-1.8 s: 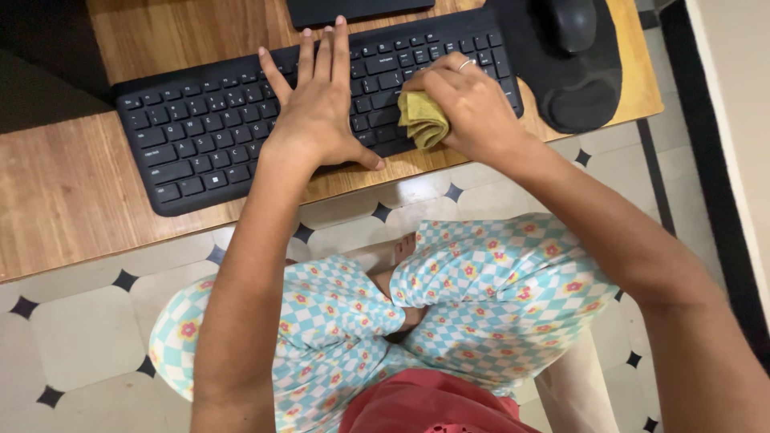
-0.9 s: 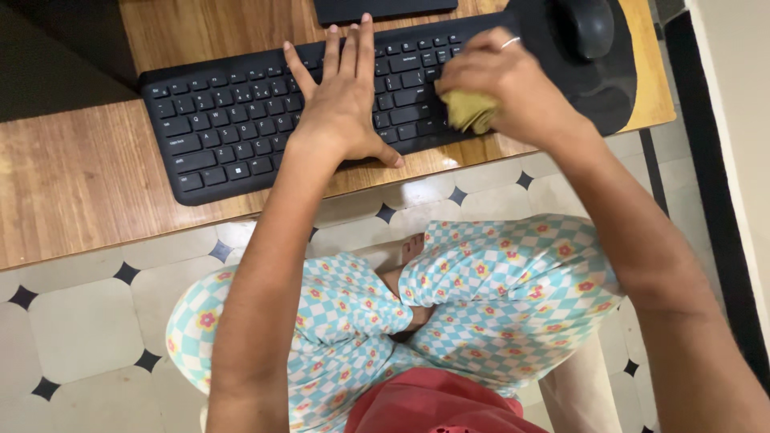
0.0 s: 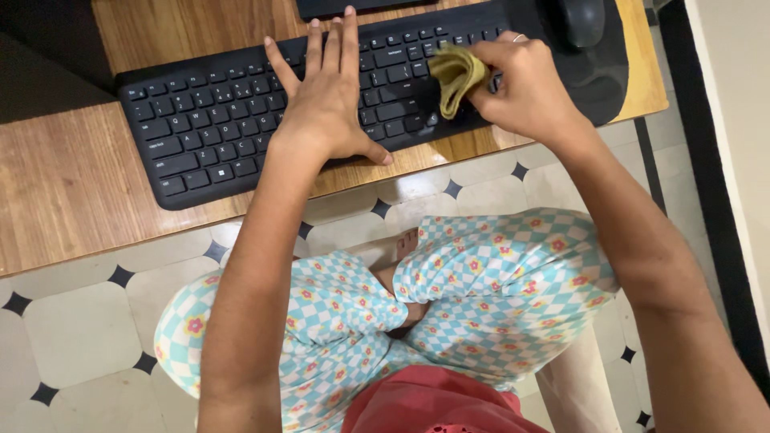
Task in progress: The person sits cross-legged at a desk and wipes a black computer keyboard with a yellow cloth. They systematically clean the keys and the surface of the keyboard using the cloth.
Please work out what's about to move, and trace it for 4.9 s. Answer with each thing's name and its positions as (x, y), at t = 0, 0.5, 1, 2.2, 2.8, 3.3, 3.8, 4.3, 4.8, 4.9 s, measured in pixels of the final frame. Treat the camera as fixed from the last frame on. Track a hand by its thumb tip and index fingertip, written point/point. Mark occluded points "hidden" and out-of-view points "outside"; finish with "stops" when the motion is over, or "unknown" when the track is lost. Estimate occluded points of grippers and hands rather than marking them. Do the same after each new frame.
yellow cloth: (456, 78) (493, 34) (487, 109) (474, 45) (530, 21) (486, 52) (480, 53) (437, 63) (479, 27) (458, 23)
right hand: (474, 85)/(467, 65) (481, 61)/(480, 37) (477, 116)/(465, 87) (469, 75)/(472, 46) (517, 24)/(524, 4) (470, 78)/(483, 42) (459, 89)/(463, 55) (443, 96)/(444, 65) (457, 41)/(460, 24) (441, 37)/(446, 21)

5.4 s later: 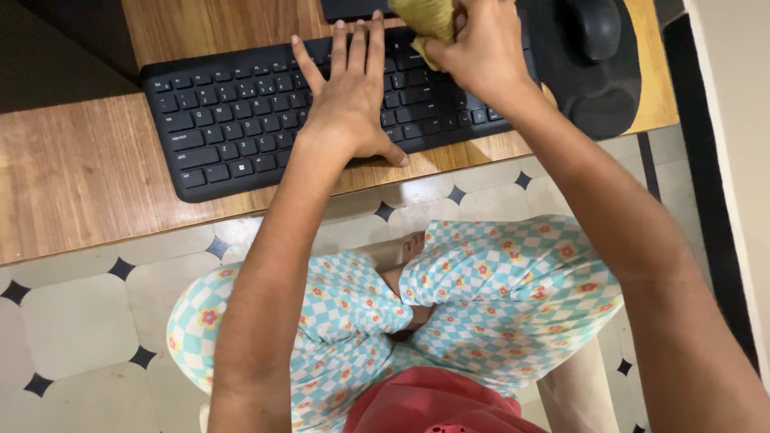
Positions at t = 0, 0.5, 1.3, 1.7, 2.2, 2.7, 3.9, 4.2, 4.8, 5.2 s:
yellow cloth: (426, 18) (439, 41) (557, 13) (549, 16) (505, 33) (418, 44) (545, 24) (486, 6) outside (540, 41)
left hand: (405, 168)/(372, 12) (404, 165)/(369, 6) (438, 168)/(403, 29) (451, 159)/(417, 36) (451, 161)/(413, 29) (410, 171)/(355, 19) (418, 170)/(386, 16) (418, 172)/(385, 17) (418, 171)/(391, 17) (417, 170)/(388, 12)
right hand: (432, 38)/(453, 14) (436, 73)/(454, 43) (540, 12)/(548, 4) (534, 24)/(542, 2) (511, 37)/(491, 9) (429, 45)/(401, 22) (537, 34)/(537, 5) (500, 37)/(501, 1) (560, 19)/outside (535, 32)/(537, 20)

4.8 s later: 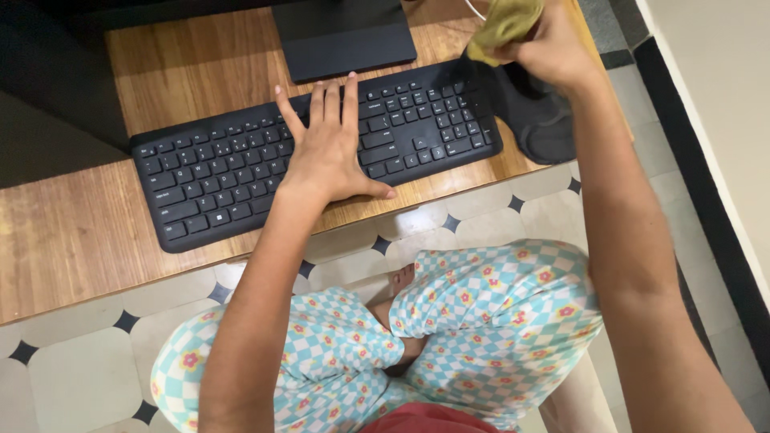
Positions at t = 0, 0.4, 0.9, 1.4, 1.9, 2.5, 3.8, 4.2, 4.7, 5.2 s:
yellow cloth: (504, 26) (481, 73) (437, 90) (545, 17) (503, 41) (510, 81) (461, 34) (422, 34) (451, 45) (274, 71)
left hand: (390, 201)/(343, 73) (388, 201)/(340, 69) (391, 198)/(340, 69) (391, 199)/(340, 71) (392, 199)/(341, 71) (393, 202)/(340, 72) (388, 200)/(332, 73) (389, 200)/(332, 71) (343, 214)/(287, 75) (333, 219)/(245, 96)
right hand: (494, 53)/(495, 25) (475, 67)/(474, 57) (433, 81)/(441, 63) outside (488, 64)/(498, 39) (507, 110)/(507, 91) (464, 44)/(483, 25) (410, 40)/(427, 20) (461, 51)/(468, 28) (277, 84)/(294, 58)

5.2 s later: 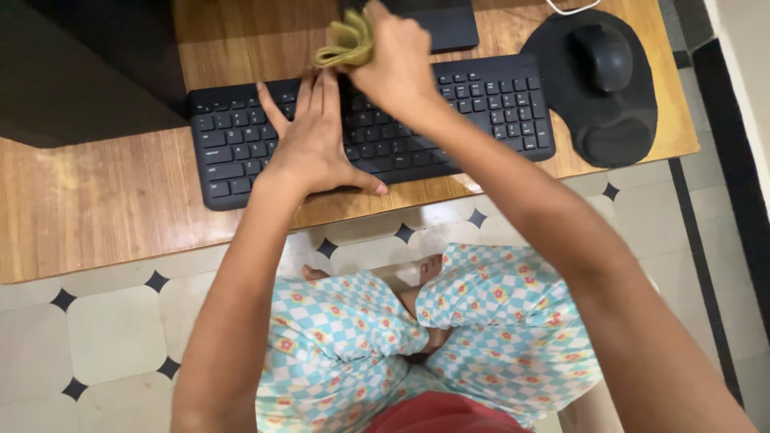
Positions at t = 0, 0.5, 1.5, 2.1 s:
yellow cloth: (346, 43) (474, 7) (353, 36) (258, 34)
left hand: (383, 198)/(317, 65) (295, 71)/(246, 58) (284, 207)/(168, 122) (293, 206)/(143, 127)
right hand: (348, 56)/(369, 32) (454, 25)/outside (351, 60)/(370, 30) (236, 49)/(243, 26)

